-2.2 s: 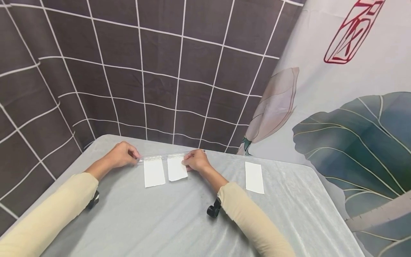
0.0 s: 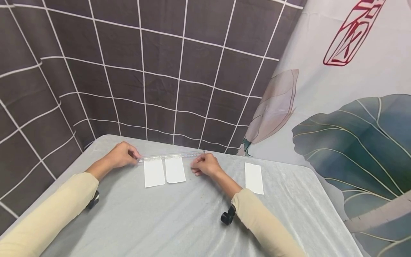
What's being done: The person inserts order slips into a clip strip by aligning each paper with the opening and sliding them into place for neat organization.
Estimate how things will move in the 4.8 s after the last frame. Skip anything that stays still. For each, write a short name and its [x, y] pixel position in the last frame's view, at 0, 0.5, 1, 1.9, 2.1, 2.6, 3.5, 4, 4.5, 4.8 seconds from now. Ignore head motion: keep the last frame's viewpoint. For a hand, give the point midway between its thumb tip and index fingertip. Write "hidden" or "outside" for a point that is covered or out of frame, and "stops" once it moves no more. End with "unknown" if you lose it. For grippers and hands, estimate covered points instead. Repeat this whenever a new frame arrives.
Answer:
right hand: [194, 166] [204, 167] [215, 167] [233, 166] [236, 166] [246, 167] [256, 173] [258, 176] stops

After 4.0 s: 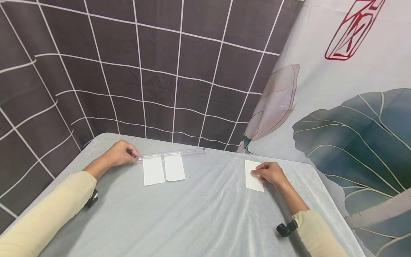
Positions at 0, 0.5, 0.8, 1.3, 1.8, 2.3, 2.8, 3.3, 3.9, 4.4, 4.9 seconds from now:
long white paper slip: [254, 176] [254, 176] [254, 176] [251, 176] [249, 174] [247, 171] [241, 167] [233, 165] [225, 163] [220, 162] [216, 163]
right hand: [258, 173] [258, 175] [261, 174] [260, 173] [257, 171] [255, 167] [248, 165] [240, 162] [233, 160] [227, 159] [223, 160]

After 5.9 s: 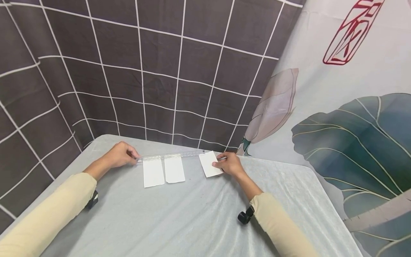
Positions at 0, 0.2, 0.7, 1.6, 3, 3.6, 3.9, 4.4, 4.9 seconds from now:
long white paper slip: [211, 164] [209, 164] [207, 165] [200, 165] [195, 167] stops
right hand: [218, 162] [217, 162] [214, 163] [206, 163] [208, 155] [206, 151] stops

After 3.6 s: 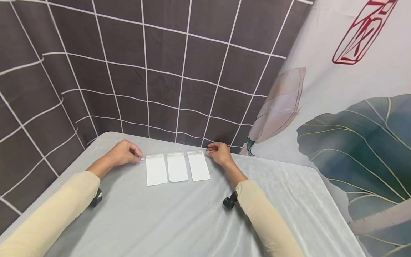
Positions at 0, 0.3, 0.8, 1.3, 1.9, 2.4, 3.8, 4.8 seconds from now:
clear plastic clip strip: [175, 153] [175, 153] [175, 153] [175, 154] [175, 155] [176, 155] [206, 156] [212, 157]
white paper slip: [157, 171] [157, 171] [157, 170] [157, 170] [156, 171] [156, 170] [186, 167] [192, 168]
white paper slip with rounded corner: [177, 168] [177, 168] [177, 167] [177, 168] [177, 168] [177, 168] [205, 170] [212, 171]
long white paper slip: [198, 166] [198, 166] [198, 165] [199, 166] [199, 167] [199, 169] [227, 173] [233, 175]
left hand: [141, 160] [141, 160] [142, 160] [142, 160] [141, 161] [143, 160] [174, 155] [181, 155]
right hand: [210, 150] [208, 151] [208, 152] [208, 151] [209, 153] [211, 154] [240, 160] [246, 164]

